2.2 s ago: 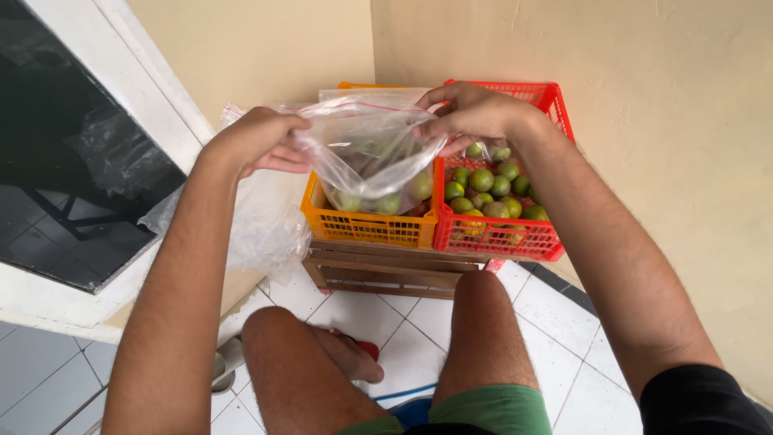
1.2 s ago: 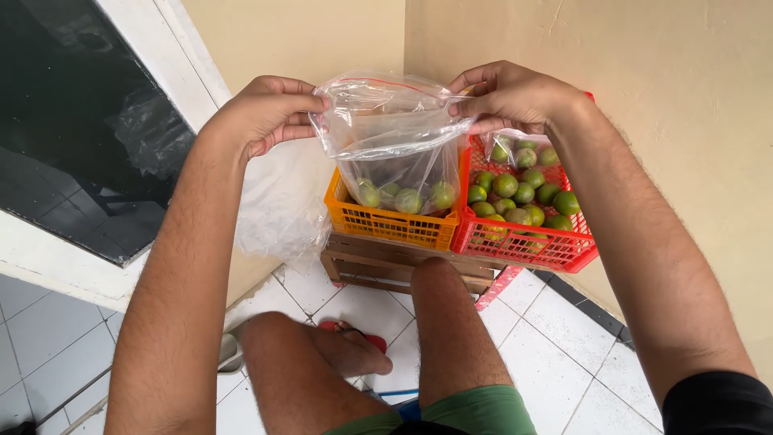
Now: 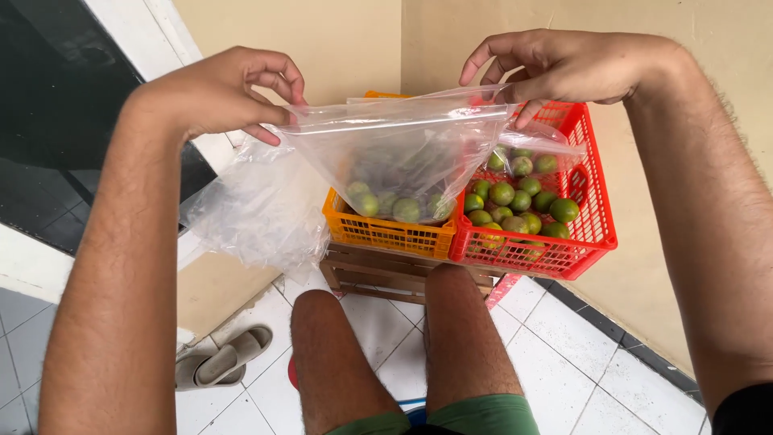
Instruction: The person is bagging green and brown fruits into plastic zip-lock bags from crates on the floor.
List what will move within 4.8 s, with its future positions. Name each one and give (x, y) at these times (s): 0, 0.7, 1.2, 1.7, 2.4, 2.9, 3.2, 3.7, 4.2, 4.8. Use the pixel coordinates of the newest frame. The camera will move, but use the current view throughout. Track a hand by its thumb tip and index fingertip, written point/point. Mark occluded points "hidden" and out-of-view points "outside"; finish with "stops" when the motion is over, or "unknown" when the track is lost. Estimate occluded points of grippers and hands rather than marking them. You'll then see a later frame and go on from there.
clear zip-lock bag of green fruits: (396, 155) (399, 144) (394, 141) (389, 140) (381, 127) (381, 128) (387, 139) (392, 153) (390, 136) (389, 133)
left hand: (297, 125)/(301, 110) (275, 95)/(318, 102) (273, 91)/(309, 101) (293, 144)/(289, 107) (265, 74)/(255, 56) (265, 68)/(251, 60) (325, 153)/(278, 124) (374, 173)/(381, 168) (309, 112)/(294, 107) (285, 107)/(279, 101)
right hand: (503, 103)/(467, 93) (544, 71)/(491, 91) (504, 77)/(480, 81) (474, 77)/(474, 70) (477, 46)/(493, 18) (443, 89)/(484, 31) (407, 165)/(442, 128) (407, 168)/(404, 170) (487, 59)/(486, 61) (501, 51)/(495, 52)

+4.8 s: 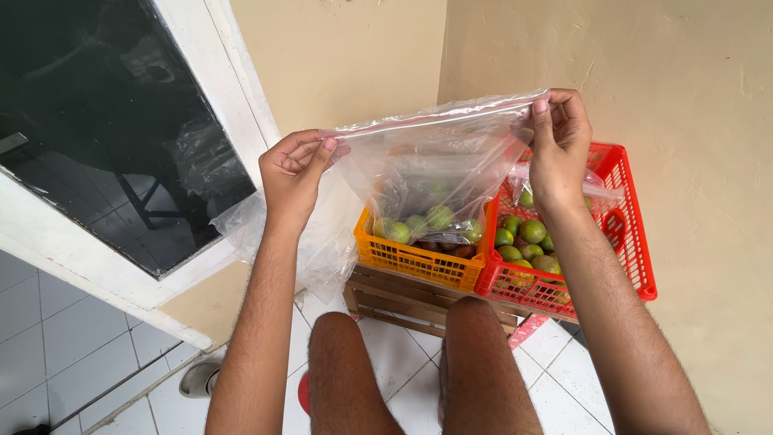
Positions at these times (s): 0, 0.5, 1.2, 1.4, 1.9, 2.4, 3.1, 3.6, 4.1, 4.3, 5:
clear zip-lock bag of green fruits: (429, 169) (423, 177) (456, 174) (458, 171) (462, 174) (461, 175) (424, 193) stops
left hand: (335, 138)/(330, 133) (335, 143)/(335, 140) (339, 144)/(339, 136) (338, 144)/(340, 135) (339, 146)/(340, 139) (340, 145)/(342, 140) (337, 146)/(340, 144) (335, 144)/(338, 146) (328, 140)/(329, 144) stops
right hand: (545, 100)/(539, 100) (479, 108)/(492, 80) (358, 145)/(352, 137) (357, 143)/(351, 136) (358, 141)/(350, 136) (362, 145)/(354, 138) (400, 141)/(398, 138) (424, 137)/(423, 135) (440, 136)/(441, 136) (448, 136)/(444, 139) (481, 128)/(481, 130)

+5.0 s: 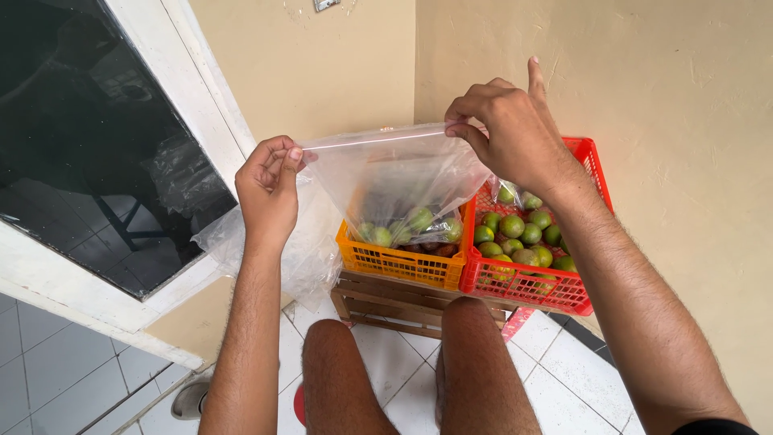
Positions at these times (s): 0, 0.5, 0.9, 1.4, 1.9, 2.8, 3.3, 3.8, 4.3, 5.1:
clear zip-lock bag of green fruits: (399, 187) (408, 183) (418, 193) (412, 190) (416, 191) (412, 185) (416, 178) (411, 198) (412, 187) (414, 193)
left hand: (297, 147)/(299, 151) (405, 203)/(390, 189) (412, 220)/(414, 205) (371, 184)/(347, 174) (350, 156)/(334, 149) (333, 147)/(316, 146) (327, 142)/(313, 143) (365, 165)/(366, 168) (330, 150)/(322, 145) (329, 180)/(330, 172)
right hand: (450, 127)/(450, 128) (400, 201)/(473, 162) (404, 203)/(432, 186) (466, 156)/(509, 139) (467, 159)/(470, 139) (491, 126)/(495, 127) (504, 115)/(505, 116) (383, 222)/(393, 217) (497, 148)/(492, 147) (507, 150)/(506, 143)

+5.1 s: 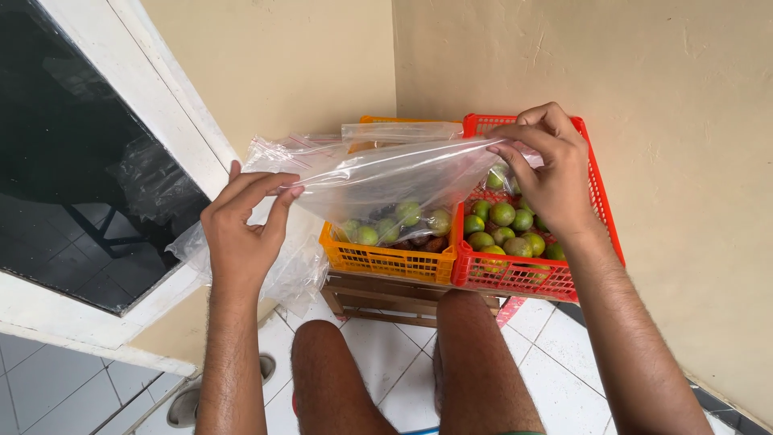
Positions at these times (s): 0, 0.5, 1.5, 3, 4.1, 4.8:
clear zip-lock bag of green fruits: (393, 193) (396, 199) (398, 206) (398, 215) (394, 221) (396, 222)
left hand: (298, 185)/(298, 176) (282, 174)/(296, 173) (320, 208)/(314, 190) (327, 209)/(328, 206) (340, 212)/(347, 229) (395, 226)/(384, 196)
right hand: (490, 140)/(490, 132) (494, 147)/(484, 140) (468, 179)/(473, 159) (460, 183)/(460, 175) (445, 192)/(436, 183) (387, 243)/(390, 201)

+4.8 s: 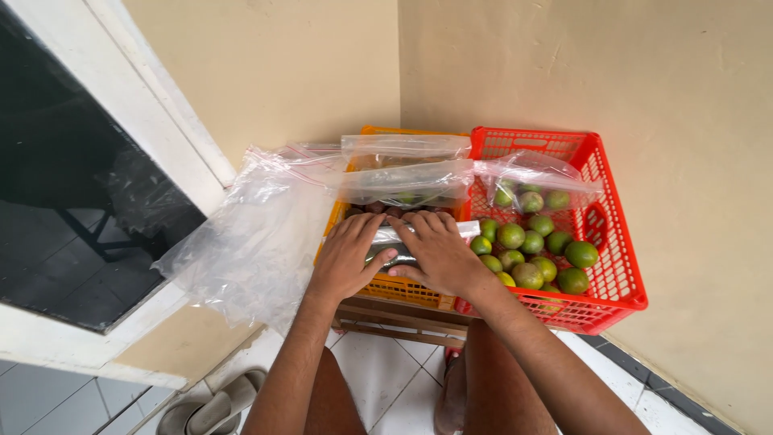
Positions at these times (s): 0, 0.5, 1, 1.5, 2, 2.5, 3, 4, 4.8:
clear zip-lock bag of green fruits: (396, 245) (400, 240) (395, 242) (397, 233) (456, 179) (530, 176) (517, 191) (524, 196) (527, 195)
left hand: (396, 250)/(384, 216) (395, 240)/(382, 213) (392, 234)/(377, 212) (383, 235)/(371, 199) (398, 244)/(378, 215) (400, 239)/(386, 235) (402, 239)/(386, 239) stops
right hand: (386, 269)/(390, 222) (383, 274)/(389, 212) (411, 275)/(384, 207) (417, 256)/(386, 209) (477, 215)/(476, 145) (544, 208)/(548, 156) (533, 220)/(531, 181) (552, 244)/(532, 217) (546, 237)/(540, 215)

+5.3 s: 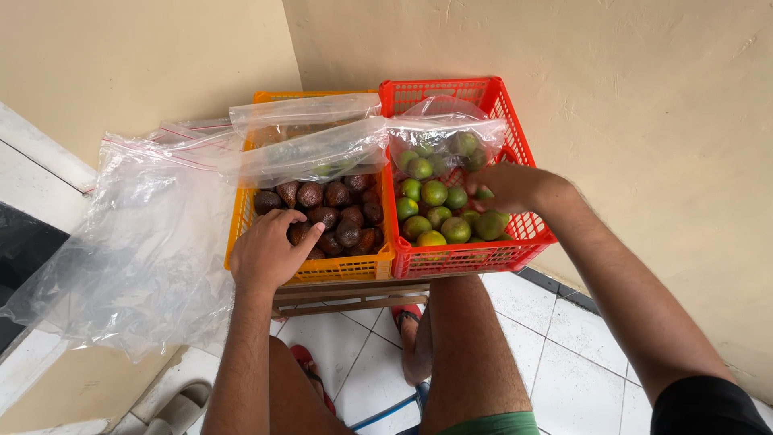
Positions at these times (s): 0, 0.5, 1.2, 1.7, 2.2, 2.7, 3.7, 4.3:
empty clear zip-lock bag: hidden hidden hidden hidden (128, 250) (146, 242) (383, 201) (362, 176)
left hand: (323, 225)/(305, 223) (322, 224)/(305, 223) (322, 225)/(305, 224) (322, 224)/(302, 221) (308, 220)/(296, 206) (170, 260)/(180, 256) (333, 187)/(366, 183) (315, 187)/(329, 185)
right hand: (475, 210)/(470, 195) (416, 190)/(426, 189) (442, 187)/(428, 186) (425, 218)/(426, 197) (419, 217)/(414, 195) (423, 217)/(425, 195) (430, 202)/(429, 160) (469, 156)/(450, 149)

